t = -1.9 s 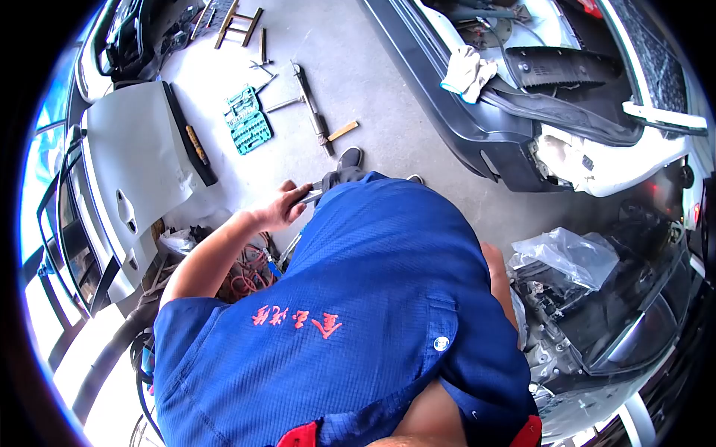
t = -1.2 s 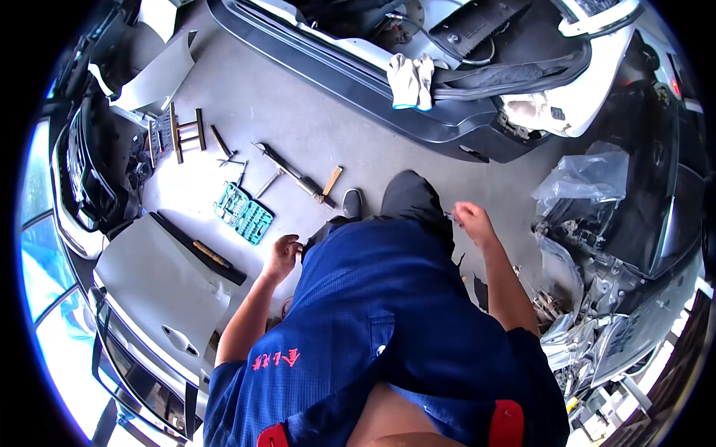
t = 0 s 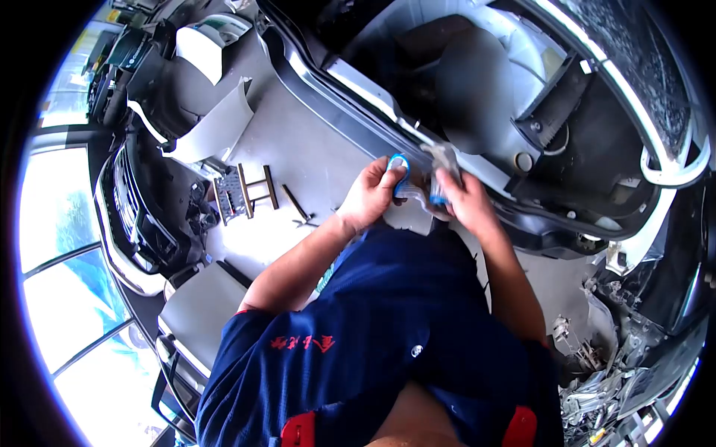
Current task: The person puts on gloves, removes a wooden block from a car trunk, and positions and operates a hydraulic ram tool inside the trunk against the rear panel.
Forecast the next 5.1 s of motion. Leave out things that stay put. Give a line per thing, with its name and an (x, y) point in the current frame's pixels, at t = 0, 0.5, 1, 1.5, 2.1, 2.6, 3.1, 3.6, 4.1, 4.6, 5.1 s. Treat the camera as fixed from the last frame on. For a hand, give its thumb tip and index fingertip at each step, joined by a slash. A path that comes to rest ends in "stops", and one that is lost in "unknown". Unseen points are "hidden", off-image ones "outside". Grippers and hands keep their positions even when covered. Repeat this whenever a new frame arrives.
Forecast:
left hand: (402, 171)/(408, 176) (369, 168)/(366, 165) (421, 200)/(439, 171) (430, 142)/(432, 145) (455, 79)/(471, 72) (463, 75)/(478, 54) (465, 129)/(466, 126) (437, 144)/(435, 142) (434, 179)/(429, 174) (453, 142)/(460, 135) (445, 89)/(429, 87)
right hand: (438, 170)/(437, 183) (392, 181)/(407, 189) (436, 151)/(426, 167) (430, 158)/(443, 173) (427, 122)/(437, 135) (423, 123)/(437, 140) (406, 143)/(423, 160) (439, 129)/(448, 130) (449, 163)/(455, 161) (404, 146)/(418, 160) (435, 118)/(448, 129)

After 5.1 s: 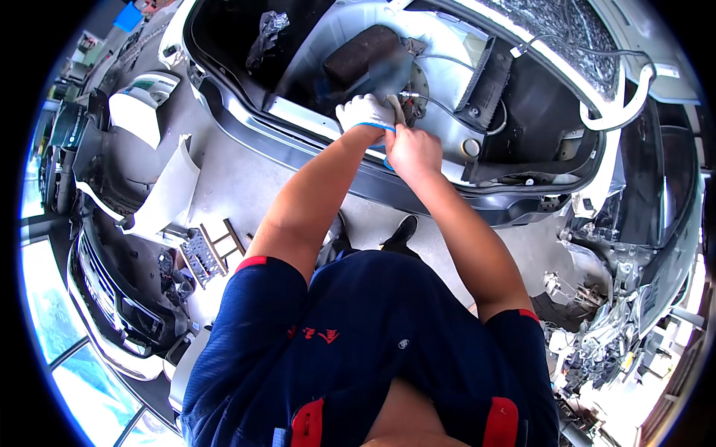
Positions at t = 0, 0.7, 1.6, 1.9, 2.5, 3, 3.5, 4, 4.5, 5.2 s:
left hand: (388, 104)/(371, 106) (415, 102)/(421, 95) (392, 169)/(399, 186) (386, 186)/(375, 191) (382, 168)/(377, 173) (399, 170)/(399, 165) (398, 192)/(390, 191) (417, 204)/(413, 217) (419, 205)/(401, 213) (401, 193)/(387, 194)
right hand: (388, 135)/(401, 142) (362, 175)/(379, 186) (392, 184)/(395, 170) (412, 185)/(413, 180) (403, 202)/(400, 187) (378, 173)/(376, 168) (388, 143)/(376, 140) (416, 115)/(394, 123) (395, 130)/(391, 118) (388, 150)/(398, 163)

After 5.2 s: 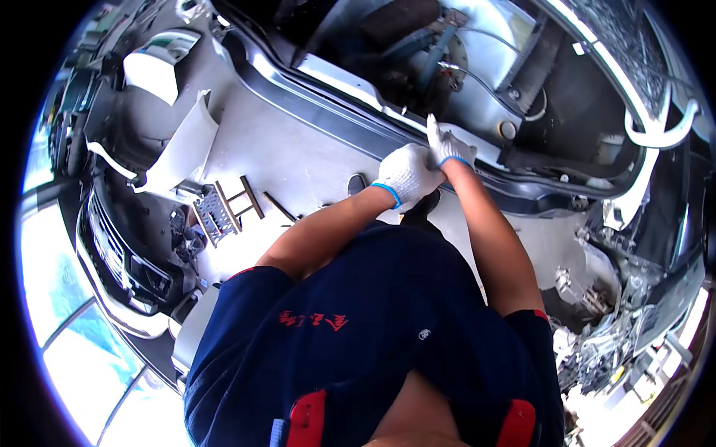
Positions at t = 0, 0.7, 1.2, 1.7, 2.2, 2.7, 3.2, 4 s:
left hand: (442, 172)/(426, 171) (441, 157)/(432, 152) (427, 152)/(423, 150) (424, 151)/(415, 149) (414, 147)/(406, 144) (388, 63)/(382, 63) (391, 66)/(393, 64) (391, 22)/(371, 9)
right hand: (430, 122)/(437, 137) (406, 129)/(398, 132) (378, 137)/(373, 132) (364, 145)/(359, 124) (469, 129)/(472, 134) (469, 124)/(469, 126) (469, 124)/(470, 129) (468, 111)/(471, 121)

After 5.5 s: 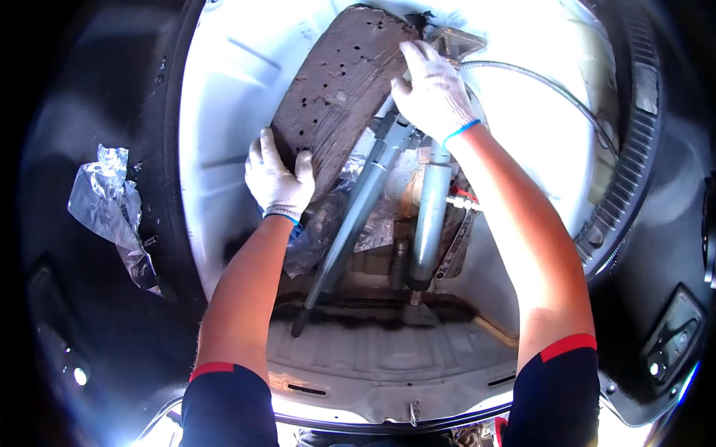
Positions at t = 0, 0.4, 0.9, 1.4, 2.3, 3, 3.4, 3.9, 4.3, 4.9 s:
wooden block with holes: (336, 98) (332, 94) (341, 93) (332, 96) (338, 95) (451, 25) (425, 26) (408, 36) outside outside
left hand: (302, 154)/(265, 128) (302, 153)/(265, 127) (304, 155)/(264, 130) (274, 142)/(253, 128) (247, 174)/(269, 158) (296, 12)/(316, 8) outside (343, 6)/(327, 1) (396, 22)/outside (396, 38)/outside
right hand: (400, 75)/(409, 45) (374, 48)/(400, 30) (370, 84)/(407, 80) (365, 26)/(405, 15) outside (597, 17)/outside outside outside (546, 2)/outside outside

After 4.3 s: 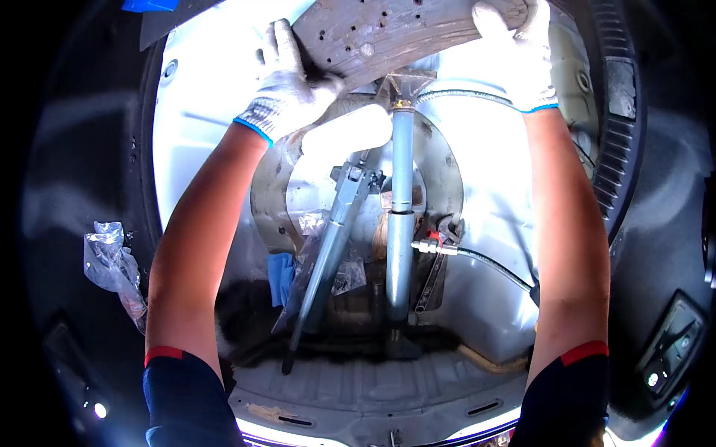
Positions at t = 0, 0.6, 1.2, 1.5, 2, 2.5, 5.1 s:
wooden block with holes: (403, 31) (394, 20) outside (379, 35) (370, 50) (363, 61) hidden
left hand: (327, 78)/(277, 23) (336, 89)/(280, 42) (362, 75)/(283, 31) (366, 68)/(311, 27) (376, 67)/(350, 69) (355, 89)/(334, 85) unknown
right hand: (477, 15)/outside outside unknown

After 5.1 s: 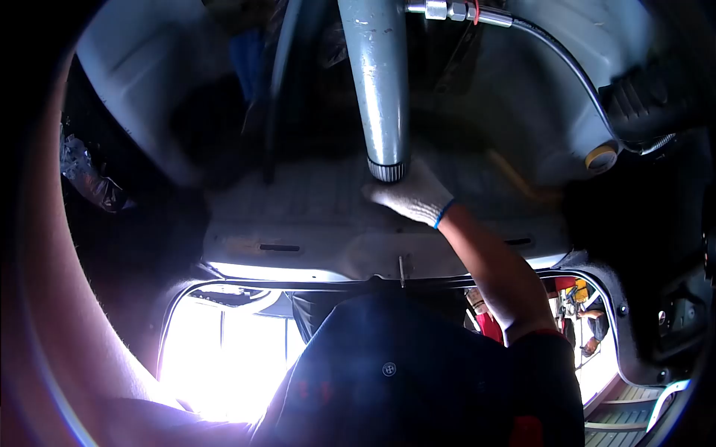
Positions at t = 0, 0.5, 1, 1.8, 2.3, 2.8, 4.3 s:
hydraulic ram cylinder: hidden hidden (372, 63) (374, 18) (338, 19) (346, 10) (388, 40)
hydraulic hand pump with lever: (284, 50) (284, 50) (284, 50) (284, 50) outside outside (302, 19)

